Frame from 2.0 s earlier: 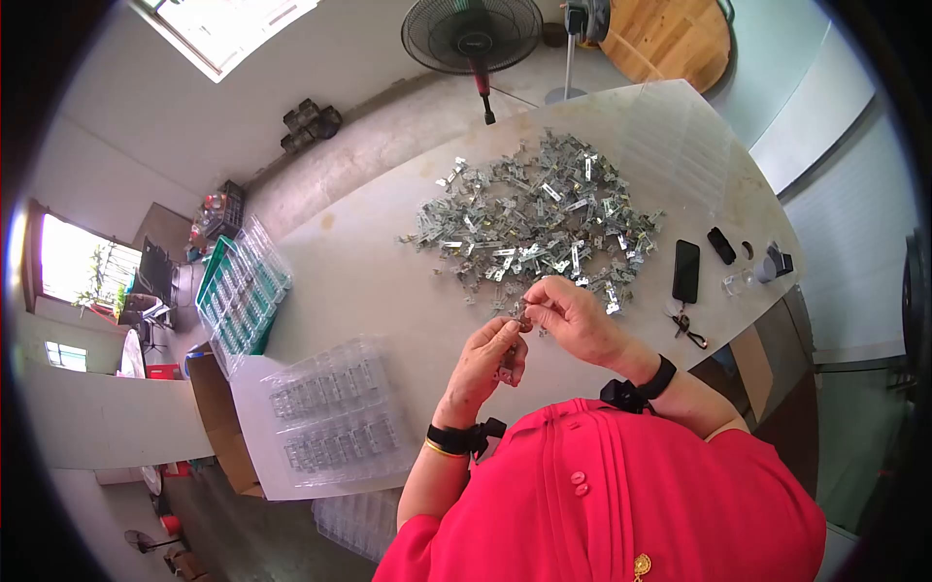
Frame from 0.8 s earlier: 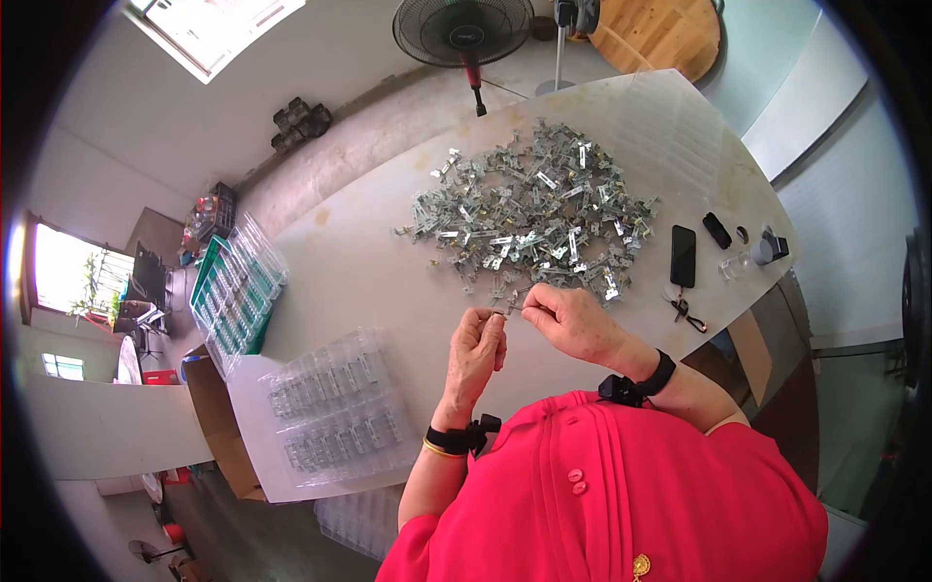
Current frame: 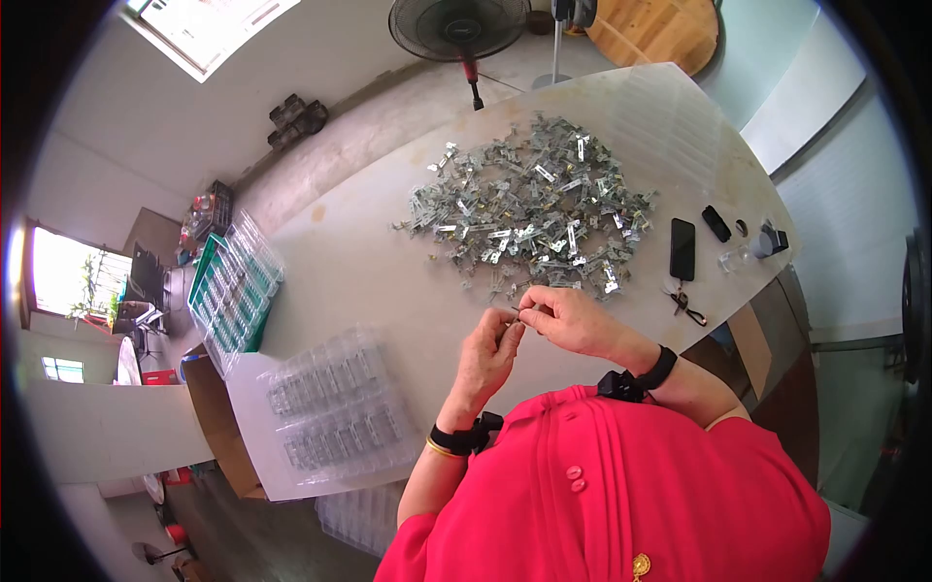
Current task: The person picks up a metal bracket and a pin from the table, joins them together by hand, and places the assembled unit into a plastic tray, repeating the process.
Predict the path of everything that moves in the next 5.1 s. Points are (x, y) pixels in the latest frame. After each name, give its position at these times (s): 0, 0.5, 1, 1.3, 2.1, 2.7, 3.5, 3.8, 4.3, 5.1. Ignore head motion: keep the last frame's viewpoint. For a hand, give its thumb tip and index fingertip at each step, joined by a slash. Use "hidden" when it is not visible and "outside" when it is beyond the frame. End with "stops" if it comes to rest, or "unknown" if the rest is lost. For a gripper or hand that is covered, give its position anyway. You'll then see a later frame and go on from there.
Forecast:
silver metal bracket: (508, 320) (492, 315) (499, 314) (499, 313) (516, 318) (527, 324) (516, 324) (518, 320) (516, 321) (540, 313)
thin metal pin: (515, 310) (517, 305) (517, 305) (518, 304) hidden hidden hidden hidden (549, 294) (549, 301)
left hand: (517, 323)/(515, 321) (486, 310)/(495, 315) (493, 309)/(500, 314) (494, 310)/(499, 315) (523, 327)/(507, 312) (538, 331)/(518, 296) (529, 326)/(493, 279) (515, 328)/(495, 297) (511, 337)/(516, 336) (542, 321)/(528, 313)
right hand: (526, 316)/(525, 311) (528, 309)/(531, 309) (531, 309)/(533, 308) (530, 305)/(532, 305) (542, 313)/(517, 306) (529, 303)/(526, 305) (524, 303)/(523, 306) (526, 308)/(527, 310) (551, 301)/(553, 301) (556, 297)/(559, 296)

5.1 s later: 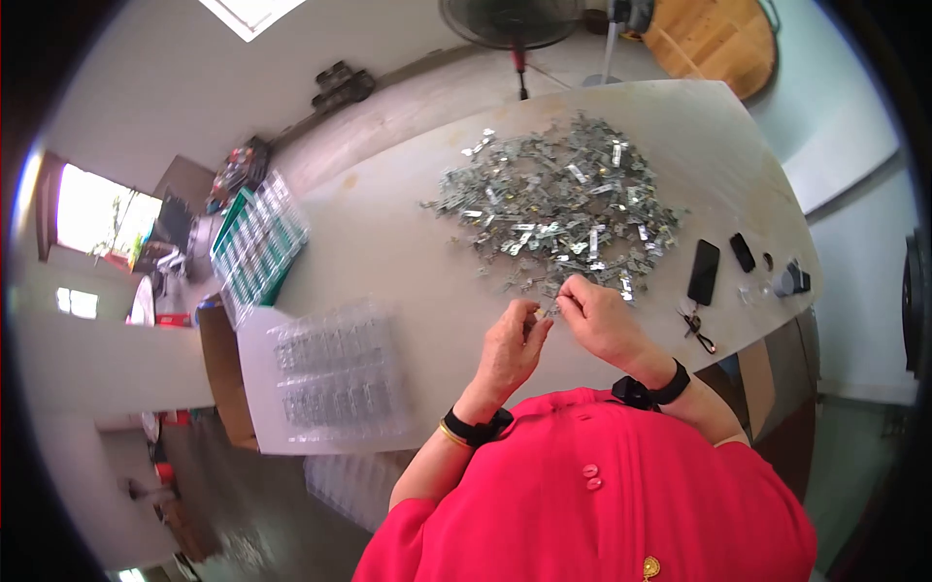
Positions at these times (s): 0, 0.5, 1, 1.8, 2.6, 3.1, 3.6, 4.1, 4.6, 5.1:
silver metal bracket: (545, 311) (544, 313) (553, 311) (393, 329) (385, 389) (386, 389) (386, 387) (379, 379) stops
thin metal pin: (555, 301) (553, 287) (553, 293) (515, 294) (523, 311) (518, 318) (517, 320) (518, 320) (508, 322) (497, 324)
left hand: (545, 319)/(533, 310) (532, 325)/(528, 320) (545, 328)/(542, 320) (395, 347)/(391, 350) (385, 399)/(382, 402) (397, 396)/(388, 402) (401, 396)/(394, 399) (374, 392)/(366, 401) (337, 431)/(362, 431) (337, 413)/(358, 406)
right hand: (562, 299)/(566, 298) (565, 293)/(565, 293) (561, 290)/(556, 292) (524, 285)/(522, 287) (531, 305)/(532, 310) (528, 314)/(529, 317) (525, 319)/(527, 322) (525, 320)/(527, 323) (515, 324)/(518, 326) (505, 325)/(509, 327)

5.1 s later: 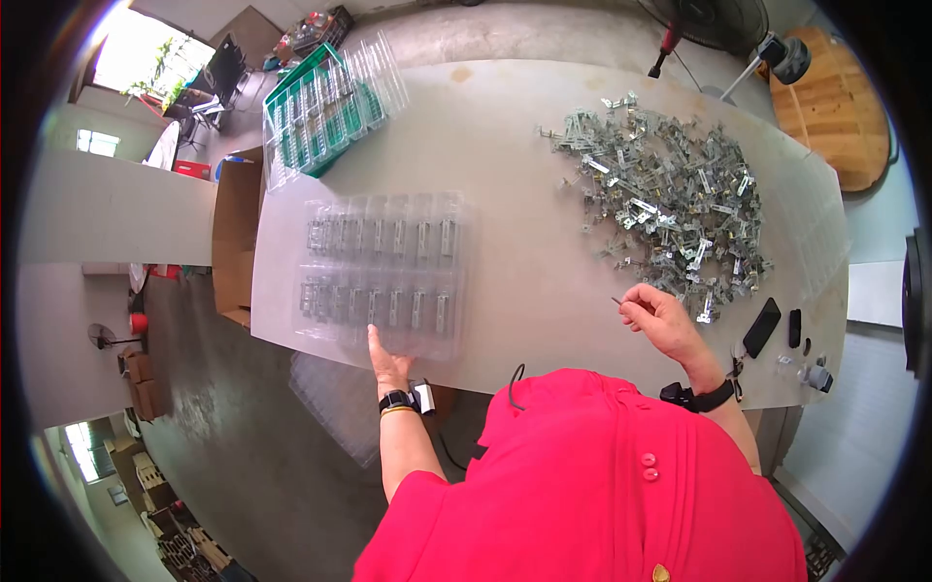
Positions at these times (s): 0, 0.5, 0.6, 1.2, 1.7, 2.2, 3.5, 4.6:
thin metal pin: (616, 301) (620, 300) (626, 297) (629, 316) (634, 337) (633, 336) stops
clear plastic tray of brackets: (377, 272) (375, 258) stops
empty clear plastic tray: (338, 403) (338, 403) (338, 403) (338, 403) (338, 403) (321, 383) (325, 315) (384, 253)
left hand: (367, 324)/(389, 319) (366, 311)/(384, 311) (364, 314)/(381, 320) (348, 354)/(344, 354) (394, 431)/(392, 430) (365, 403)/(359, 394) (333, 271)/(325, 263) (376, 217)/(366, 211)
right hand: (626, 307)/(625, 310) (629, 306)/(628, 309) (634, 302)/(633, 306) (633, 320)/(635, 324) (635, 338)/(639, 343) stops

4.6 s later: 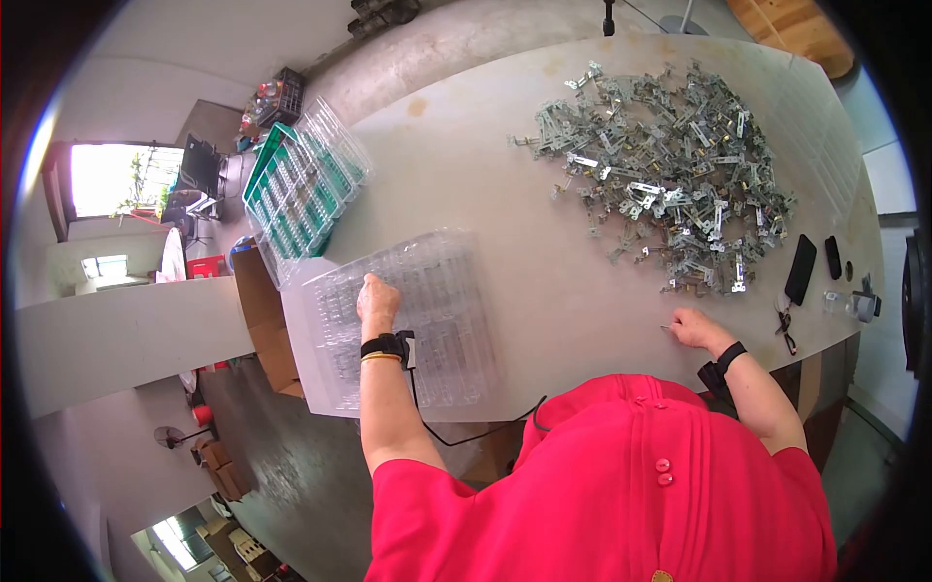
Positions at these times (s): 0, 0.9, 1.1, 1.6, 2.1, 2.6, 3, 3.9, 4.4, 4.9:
thin metal pin: (666, 327) (665, 327) (664, 327) (663, 329) (664, 328) (660, 312) (658, 283) (690, 277) (696, 261) (675, 277)
silver metal bracket: hidden hidden hidden hidden (586, 221) (591, 245) (601, 286) (661, 321) (647, 293) (648, 279)
left hand: (384, 288)/(374, 283) (386, 287)/(373, 286) (387, 279)/(371, 274) (597, 239)/(588, 239) (594, 237)/(573, 232) (585, 274)/(583, 282) (595, 291)/(604, 302) (643, 316)/(654, 310) (658, 292)/(653, 303) (632, 268)/(645, 293)
right hand: (673, 327)/(675, 326) (672, 328)/(676, 326) (672, 328)/(674, 327) (671, 326)/(671, 327) (672, 328)/(674, 333) (664, 321)/(666, 324) (660, 285)/(659, 289) (695, 286)/(694, 288) (703, 275)/(702, 276) (687, 286)/(690, 284)

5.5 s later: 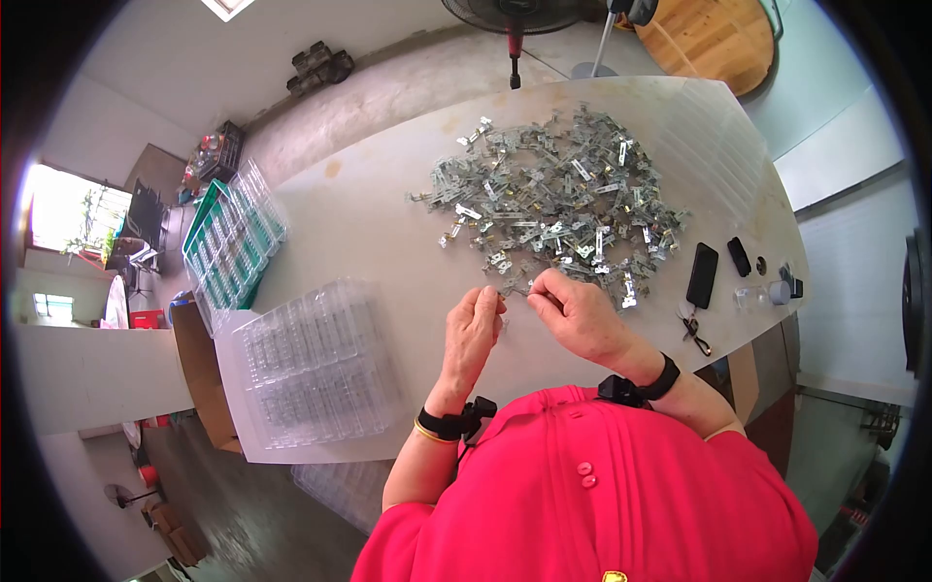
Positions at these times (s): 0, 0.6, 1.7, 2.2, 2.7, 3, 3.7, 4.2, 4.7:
thin metal pin: (523, 294) (532, 317) (525, 311) (513, 284) (518, 291) (528, 304) (542, 328) hidden hidden
silver metal bracket: (502, 303) hidden (501, 320) (494, 298) (502, 303) (510, 316) (528, 343) (529, 327) (522, 278)
right hand: (537, 299)/(542, 296) (546, 322)/(552, 317) (535, 315)/(538, 312) (527, 289)/(529, 290) (533, 295)/(534, 294) (542, 308)/(543, 299) (552, 330)/(549, 341) (545, 332)/(545, 330) (553, 259)/(548, 265)

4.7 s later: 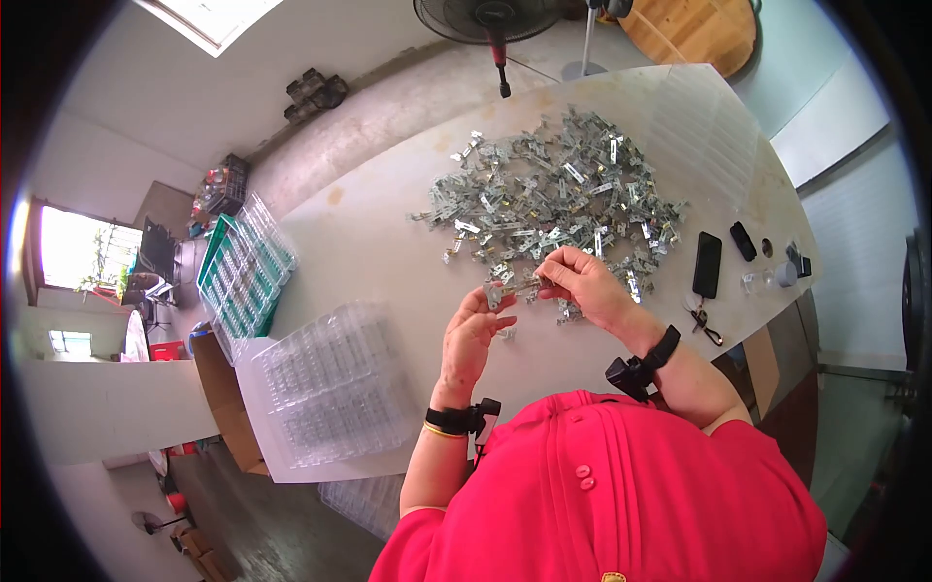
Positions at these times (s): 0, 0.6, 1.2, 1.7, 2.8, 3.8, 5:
thin metal pin: hidden (523, 291) (523, 311) (526, 319) (522, 304) (544, 276) hidden
silver metal bracket: (517, 288) (506, 310) (512, 329) (513, 322) (506, 330) (518, 332) (528, 324)
left hand: (482, 296)/(505, 289) (499, 298)/(507, 292) (507, 312)/(517, 313) (531, 328)/(527, 324) (502, 313)/(513, 314) (541, 337)/(528, 328) (512, 318)/(526, 321)
right hand: (545, 267)/(541, 273) (533, 291)/(535, 296) (534, 310)/(536, 309) (537, 321)/(538, 319) (534, 307)/(536, 311) (549, 284)/(547, 287) (545, 289)/(546, 292)

